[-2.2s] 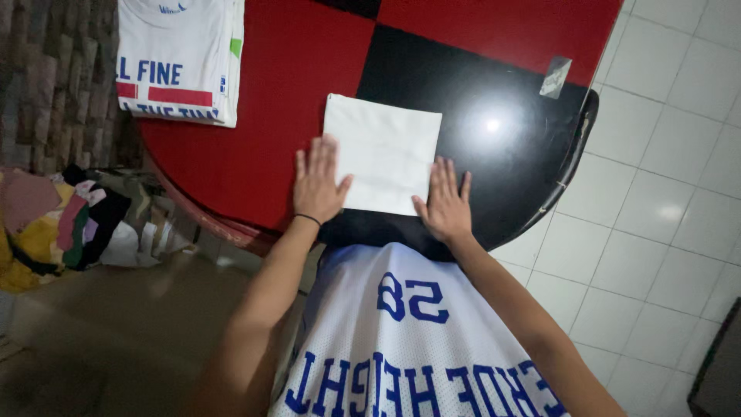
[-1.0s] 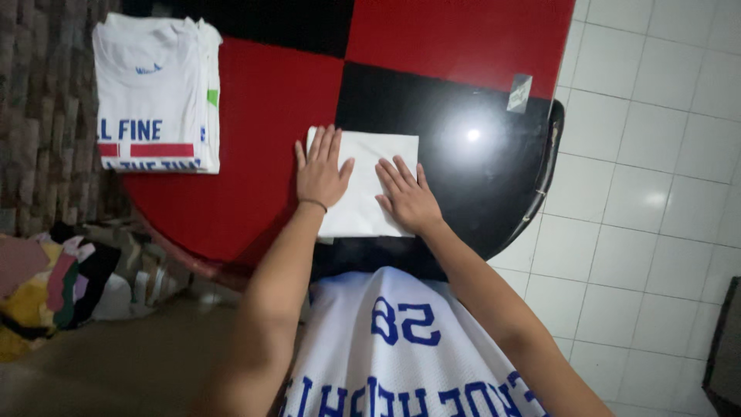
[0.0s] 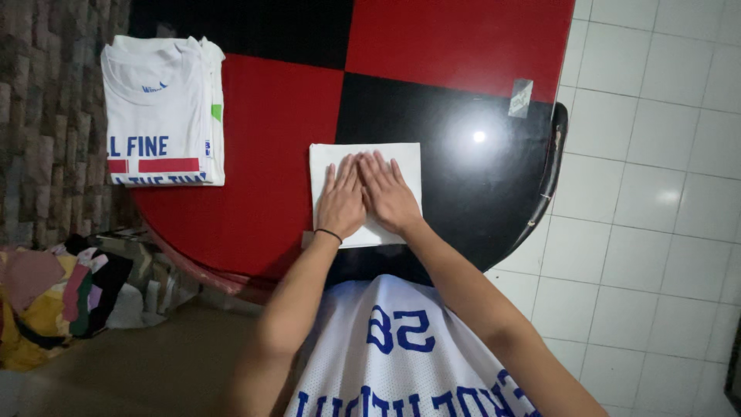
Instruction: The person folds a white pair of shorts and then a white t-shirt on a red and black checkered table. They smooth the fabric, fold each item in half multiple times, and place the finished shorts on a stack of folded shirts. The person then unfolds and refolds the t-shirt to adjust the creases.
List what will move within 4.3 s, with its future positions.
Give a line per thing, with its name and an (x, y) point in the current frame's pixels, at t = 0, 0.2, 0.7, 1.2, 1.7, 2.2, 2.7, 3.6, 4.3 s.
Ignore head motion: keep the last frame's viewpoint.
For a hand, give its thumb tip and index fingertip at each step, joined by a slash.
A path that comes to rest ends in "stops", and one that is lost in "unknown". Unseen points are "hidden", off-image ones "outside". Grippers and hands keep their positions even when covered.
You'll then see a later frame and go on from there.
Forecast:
left hand: (365, 190)/(360, 159) (359, 189)/(345, 157) (375, 199)/(369, 164) (357, 180)/(342, 148) (349, 179)/(332, 147) (349, 196)/(332, 166) (369, 223)/(361, 190) (353, 192)/(339, 162) (374, 193)/(347, 173)
right hand: (362, 188)/(363, 157) (377, 194)/(379, 164) (371, 196)/(376, 165) (389, 175)/(402, 143) (394, 176)/(412, 148) (393, 206)/(405, 172) (383, 230)/(387, 198) (391, 196)/(403, 164) (390, 191)/(397, 174)

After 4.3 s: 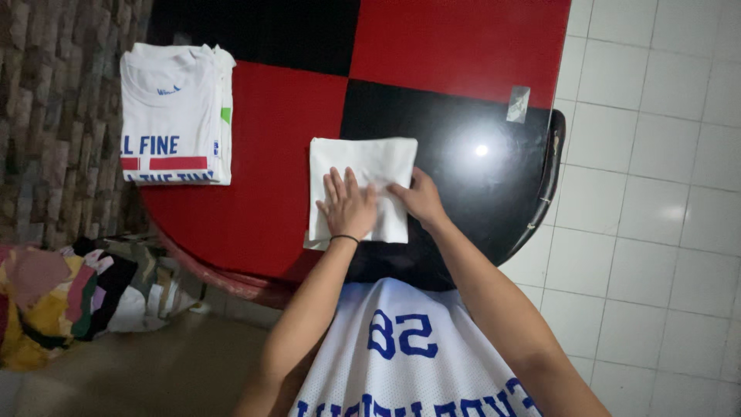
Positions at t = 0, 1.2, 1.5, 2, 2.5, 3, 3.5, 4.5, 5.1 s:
white t-shirt with black star logo: (362, 191) (304, 261) (248, 240) (100, 103) (124, 96) (109, 99) (109, 114) stops
left hand: (372, 187)/(347, 169) (315, 243)/(301, 207) (192, 260)/(219, 226) (82, 156)/(98, 136) (98, 149)/(123, 146) (92, 151)/(92, 159) (155, 134)/(122, 111) (315, 165)/(301, 134) (300, 106)/(294, 85)
right hand: (387, 184)/(395, 169) (334, 223)/(337, 204) (269, 200)/(275, 185) (102, 51)/(103, 33) (113, 48)/(119, 30) (104, 39)/(105, 17) (307, 125)/(309, 111) (353, 189)/(355, 164) outside

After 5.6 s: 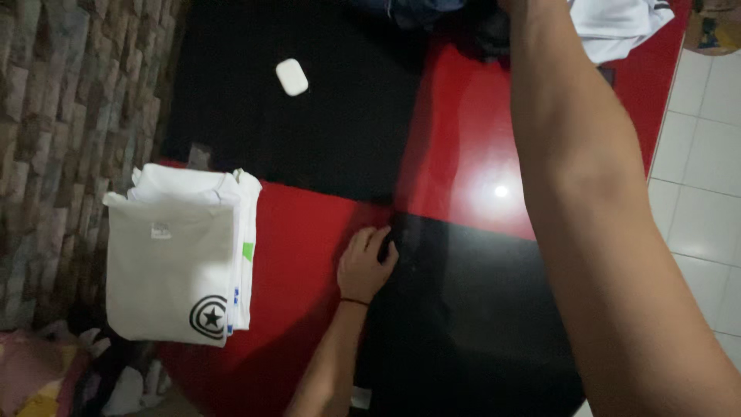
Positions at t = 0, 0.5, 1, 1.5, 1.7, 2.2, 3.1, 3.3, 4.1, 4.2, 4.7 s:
white t-shirt with red lettering: hidden (536, 57) (481, 68) (424, 85) (382, 112) (352, 243) (484, 383) (476, 361) (498, 398) (497, 401) (482, 397)
black garment: hidden hidden hidden (486, 31) (432, 57) (376, 160) (407, 249) (407, 249) outside outside outside
left hand: (390, 245)/(384, 229) (393, 246)/(385, 231) (393, 260)/(391, 249) (402, 271)/(396, 256) (402, 269)/(396, 256) (372, 262)/(375, 248) (405, 359)/(408, 335) (436, 360)/(425, 343) (360, 195)/(357, 166) (388, 228)/(389, 204) (422, 356)/(416, 347)

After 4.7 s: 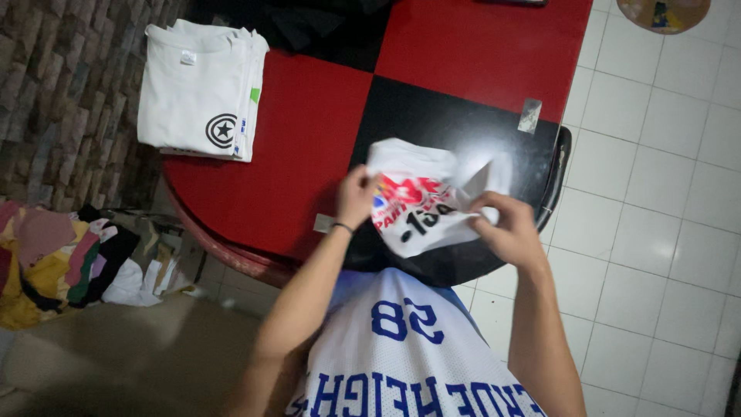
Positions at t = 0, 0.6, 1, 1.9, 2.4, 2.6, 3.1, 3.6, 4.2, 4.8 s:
white t-shirt with red lettering: (426, 197) (421, 200) (423, 204) (421, 204) (404, 203) (405, 203) (418, 195) (404, 186) (359, 191) (398, 123)
left hand: (381, 178)/(377, 177) (407, 248)/(397, 250) (414, 250)/(412, 232) (402, 201)/(398, 200) (399, 190)/(400, 193) (378, 184)/(380, 185) (429, 192)/(431, 190) (336, 162)/(347, 160) (227, 154)/(243, 123) (261, 16)/outside
right hand: (476, 222)/(472, 213) (410, 257)/(414, 216) (420, 243)/(421, 238) (445, 216)/(452, 186) (412, 225)/(421, 197) (451, 195)/(449, 194) (432, 211)/(436, 163) (486, 199)/(496, 168) (535, 197)/(534, 185) (581, 108)/(600, 86)

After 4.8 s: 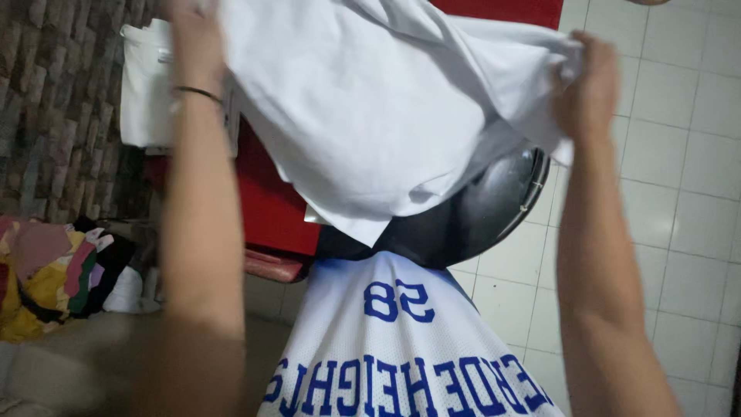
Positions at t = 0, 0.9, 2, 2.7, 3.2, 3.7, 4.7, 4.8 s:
white t-shirt with red lettering: (376, 104) (373, 129) (367, 34) (396, 111) (396, 119) (402, 124) stops
left hand: (222, 0)/outside (337, 215)/(334, 196) unknown
right hand: (555, 74)/(573, 50) (436, 199)/(446, 184) (705, 75)/(698, 70) (517, 224)/(515, 215) (528, 226)/(540, 221) (534, 229)/(546, 218) (436, 123)/(455, 99) (440, 123)/(459, 98)

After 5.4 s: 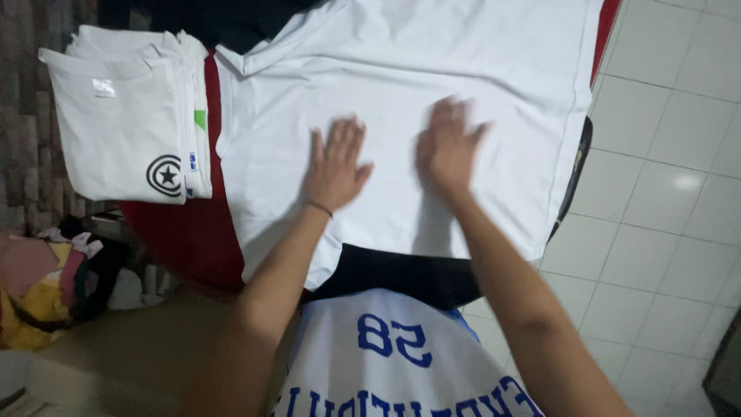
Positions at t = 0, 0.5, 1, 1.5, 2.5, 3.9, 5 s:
white t-shirt with red lettering: (399, 125) (392, 130) (387, 133) (392, 140) (379, 134) stops
left hand: (371, 165)/(359, 124) (265, 211)/(231, 185) (277, 277)/(254, 277) (267, 296)/(276, 289) (280, 253)/(248, 229) (314, 200)/(281, 169) (298, 205)/(267, 175)
right hand: (422, 140)/(438, 106) (501, 199)/(527, 173) (460, 238)/(482, 213) (463, 243)/(484, 216) (480, 243)/(504, 219) (483, 213)/(514, 189) (456, 207)/(485, 181)

